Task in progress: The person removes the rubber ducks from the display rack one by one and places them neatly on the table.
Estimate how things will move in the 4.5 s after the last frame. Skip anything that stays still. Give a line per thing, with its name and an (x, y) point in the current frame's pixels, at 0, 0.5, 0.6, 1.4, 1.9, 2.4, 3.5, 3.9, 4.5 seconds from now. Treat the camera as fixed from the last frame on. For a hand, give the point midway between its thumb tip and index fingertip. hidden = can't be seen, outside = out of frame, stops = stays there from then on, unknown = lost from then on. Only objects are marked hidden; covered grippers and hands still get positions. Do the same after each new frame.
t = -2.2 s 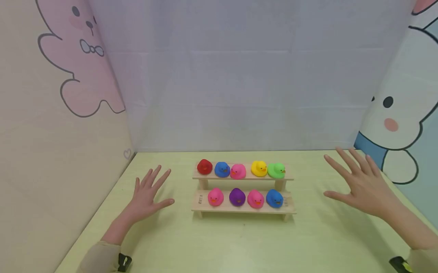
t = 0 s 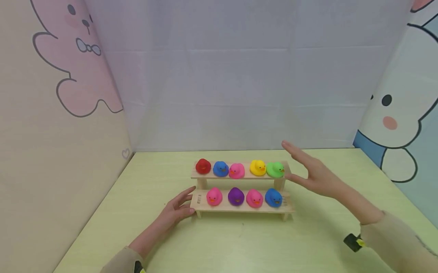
green rubber duck: (275, 170) (275, 170) (275, 170) (275, 169) (284, 159) (291, 152) (295, 167) stops
right hand: (284, 162) (276, 167) (276, 167) (277, 168) (286, 157) (293, 150) (294, 165) stops

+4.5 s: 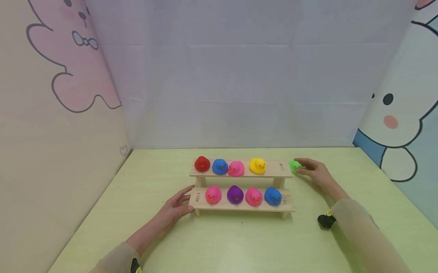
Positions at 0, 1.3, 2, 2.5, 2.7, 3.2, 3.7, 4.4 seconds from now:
right hand: (295, 164) (295, 164) (295, 164) (295, 164) (295, 165) (293, 159) (284, 148) (264, 157)

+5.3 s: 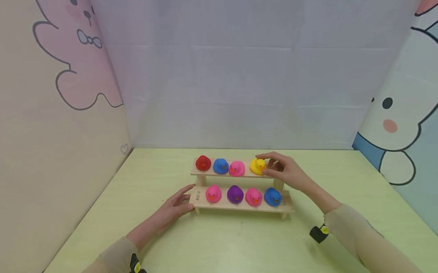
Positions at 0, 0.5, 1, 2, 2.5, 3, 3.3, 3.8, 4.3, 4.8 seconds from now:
yellow rubber duck: (258, 166) (258, 166) (258, 167) (264, 163) (280, 151) (297, 146) (303, 149) (307, 154) (311, 160) (311, 166)
right hand: (259, 165) (259, 165) (259, 166) (266, 161) (282, 150) (299, 146) (304, 149) (309, 154) (313, 159) (313, 165)

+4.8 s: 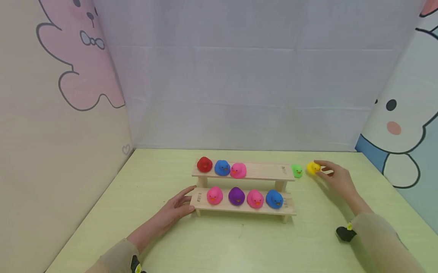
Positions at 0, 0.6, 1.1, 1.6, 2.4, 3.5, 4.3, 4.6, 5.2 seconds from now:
right hand: (315, 167) (314, 170) (315, 169) (315, 170) (315, 168) (285, 148) (243, 165) (235, 167) (231, 168)

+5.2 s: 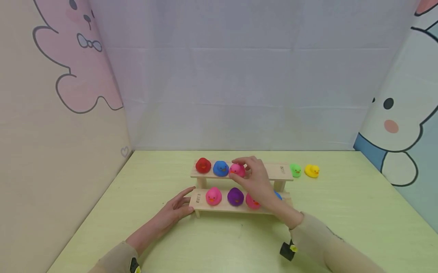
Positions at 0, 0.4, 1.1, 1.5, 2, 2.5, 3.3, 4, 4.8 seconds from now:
pink rubber duck: (237, 170) (238, 170) (242, 170) (253, 164) (273, 154) (296, 148) (327, 154) (332, 162) (331, 171)
right hand: (230, 169) (232, 169) (240, 169) (253, 164) (274, 154) (298, 148) (329, 154) (334, 161) (332, 169)

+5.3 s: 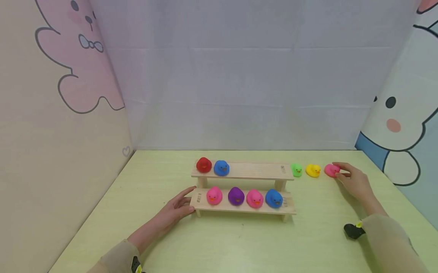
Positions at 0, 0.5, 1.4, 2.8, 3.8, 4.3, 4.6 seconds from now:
right hand: (333, 168) (333, 168) (333, 169) (316, 152) (267, 153) (242, 160) (232, 160)

